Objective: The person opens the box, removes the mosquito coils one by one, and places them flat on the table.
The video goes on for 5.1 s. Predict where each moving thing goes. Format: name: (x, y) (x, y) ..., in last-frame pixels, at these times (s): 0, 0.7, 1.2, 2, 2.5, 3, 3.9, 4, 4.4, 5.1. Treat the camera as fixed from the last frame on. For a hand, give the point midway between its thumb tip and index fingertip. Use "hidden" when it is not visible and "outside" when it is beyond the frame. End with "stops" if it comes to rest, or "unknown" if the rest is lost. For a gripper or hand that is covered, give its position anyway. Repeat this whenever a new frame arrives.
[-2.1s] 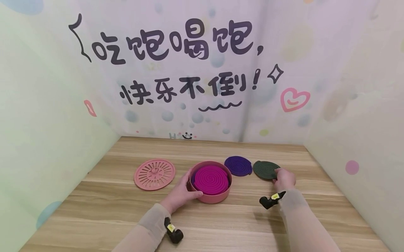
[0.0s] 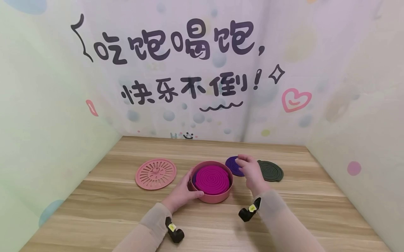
right hand: (237, 157) (218, 165) stops

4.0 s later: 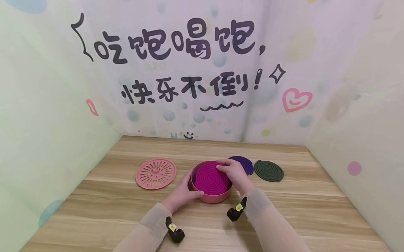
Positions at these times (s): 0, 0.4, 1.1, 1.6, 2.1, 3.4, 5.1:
magenta mosquito coil: (211, 178) (212, 178) (212, 178) (212, 178) (214, 176) (263, 167) hidden
right hand: (215, 165) (215, 165) (216, 166) (216, 167) (219, 165) (270, 162) unknown

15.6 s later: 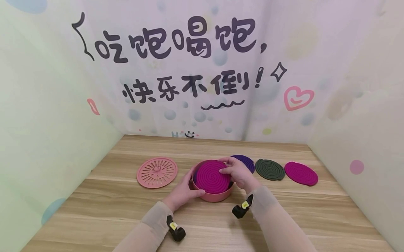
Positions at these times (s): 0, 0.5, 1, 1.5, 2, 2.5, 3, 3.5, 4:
magenta mosquito coil: (214, 176) (214, 174) (218, 169) (230, 167) (244, 169) (255, 174) (258, 183) (256, 188) (256, 190)
right hand: (218, 166) (221, 163) (226, 160) (238, 159) (251, 161) (262, 166) (265, 174) (263, 179) (264, 182)

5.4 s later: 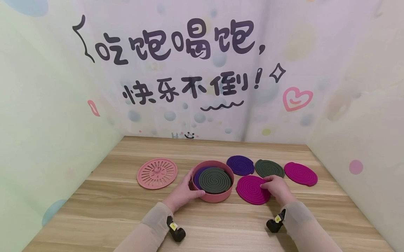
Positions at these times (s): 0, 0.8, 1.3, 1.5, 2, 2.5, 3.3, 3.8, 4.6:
right hand: (262, 184) (263, 184) (262, 179) (257, 174) (234, 166) (219, 164) (211, 168) stops

